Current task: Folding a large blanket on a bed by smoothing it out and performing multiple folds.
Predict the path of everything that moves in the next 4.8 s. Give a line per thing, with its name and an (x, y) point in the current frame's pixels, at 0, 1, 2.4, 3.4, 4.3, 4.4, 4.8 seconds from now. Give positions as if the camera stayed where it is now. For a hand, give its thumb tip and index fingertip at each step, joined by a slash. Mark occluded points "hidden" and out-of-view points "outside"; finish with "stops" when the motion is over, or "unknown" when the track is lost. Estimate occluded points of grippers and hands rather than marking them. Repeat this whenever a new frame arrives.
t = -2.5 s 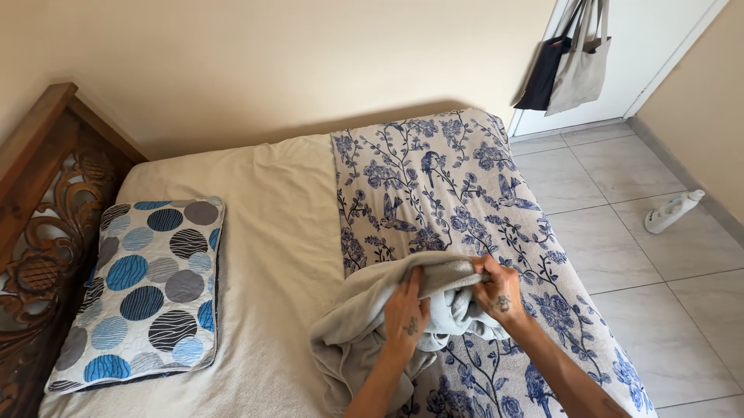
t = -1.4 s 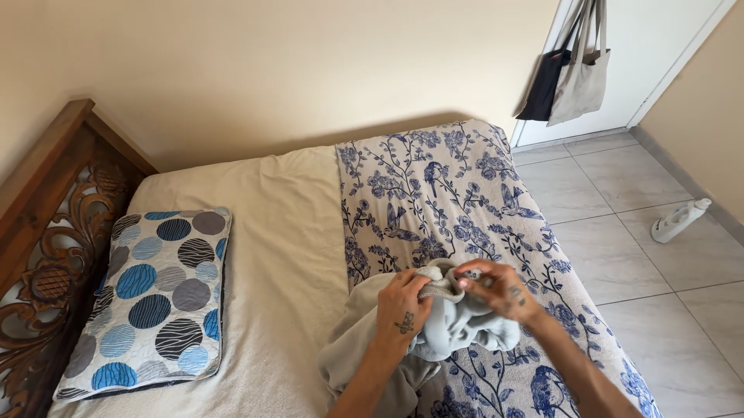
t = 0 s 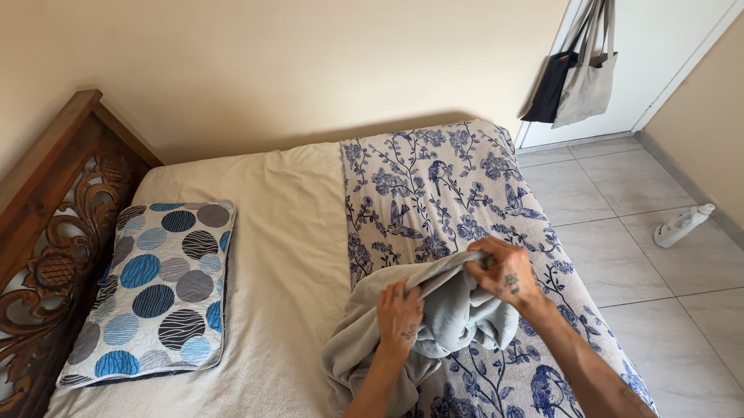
light gray fleece blanket: (424, 316) (457, 288) (452, 308) (436, 302) (438, 300) (439, 298) (446, 295)
left hand: (417, 298)/(415, 292) (462, 295)/(445, 288) (410, 265)/(415, 271) (400, 309)/(401, 308) (423, 312)/(421, 313) (431, 310)/(427, 305) (449, 288)/(413, 273)
right hand: (471, 259)/(468, 252) (540, 213)/(536, 201) (503, 273)/(498, 243) (446, 238)/(454, 239) (456, 233)/(458, 237) (447, 237)/(449, 239) (447, 239)/(463, 251)

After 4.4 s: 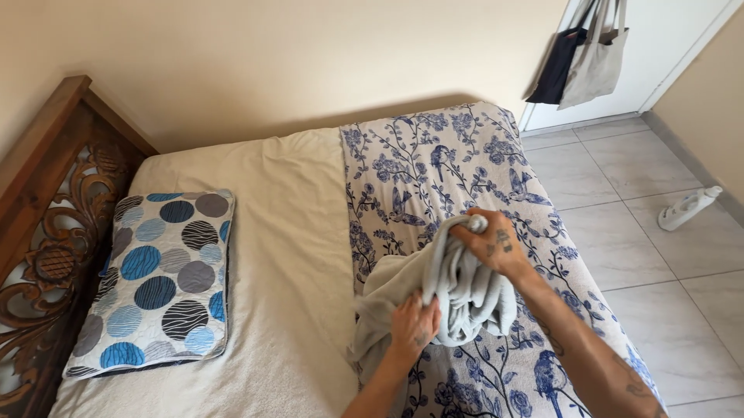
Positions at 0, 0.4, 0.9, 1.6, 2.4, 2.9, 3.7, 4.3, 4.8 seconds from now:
light gray fleece blanket: (444, 290) (452, 287) (449, 286) (455, 294) (438, 304) (434, 311) (440, 313) (443, 306) (455, 312)
left hand: (436, 301)/(431, 296) (454, 279)/(417, 264) (381, 294)/(380, 297) (370, 293)/(372, 286) (423, 302)/(416, 298) (423, 317)/(411, 304) (437, 291)/(427, 279) (425, 271)/(424, 291) (482, 266)/(462, 274)
right hand: (453, 228)/(455, 230) (453, 230)/(470, 243) (481, 218)/(495, 216) (527, 243)/(534, 223) (455, 256)/(454, 282) (454, 307)/(456, 316) (447, 311)/(426, 314) (486, 295)/(464, 279) (547, 235)/(478, 240)

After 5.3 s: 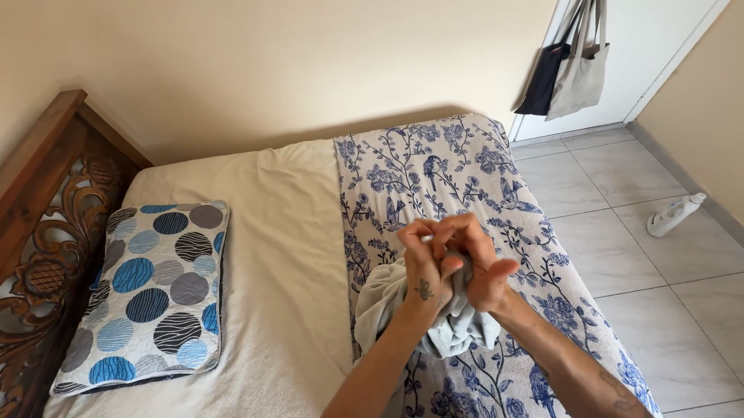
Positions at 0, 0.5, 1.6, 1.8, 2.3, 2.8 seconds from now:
light gray fleece blanket: (444, 319) (418, 304) (448, 301) (426, 291) (456, 276) (475, 254)
left hand: (461, 264)/(432, 234) (469, 267)/(459, 252) (452, 265)/(454, 255) (470, 275)/(474, 271) (443, 257)/(431, 245) (461, 308)/(462, 303)
right hand: (526, 269)/(439, 231) (529, 216)/(473, 209) (527, 203)/(485, 236) (534, 199)/(491, 230) (591, 166)/(533, 201) (668, 108)/(607, 143)

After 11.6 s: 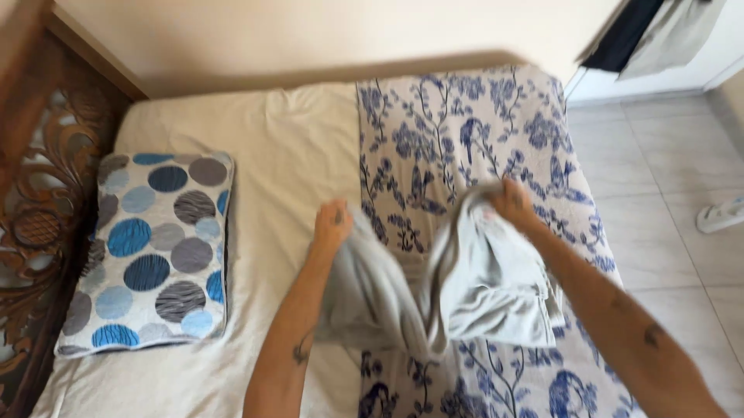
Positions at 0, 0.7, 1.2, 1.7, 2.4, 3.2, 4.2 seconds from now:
light gray fleece blanket: (439, 290) outside (448, 194) (438, 261) (439, 275) stops
left hand: (346, 213)/(344, 210) outside (193, 262)/(198, 257) (269, 402)/(279, 386) (397, 373)/(402, 356) (399, 328)/(389, 326) (397, 328)/(396, 325)

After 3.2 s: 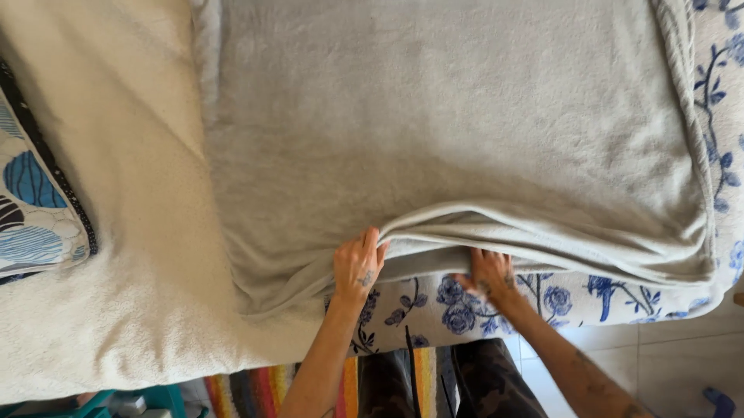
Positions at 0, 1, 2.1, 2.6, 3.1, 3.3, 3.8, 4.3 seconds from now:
light gray fleece blanket: (448, 134) (448, 135) (453, 154) (453, 148) (448, 147) (448, 147) (451, 158) (453, 153)
left hand: (390, 240)/(373, 239) (385, 233)/(383, 227) (312, 274)/(310, 265) (277, 287)/(274, 287) (317, 320)/(309, 312) (382, 290)/(396, 277) (373, 279)/(378, 274) (369, 287)/(373, 277)
right hand: (453, 275)/(471, 251) (452, 228)/(460, 210) (585, 245)/(606, 268) unknown

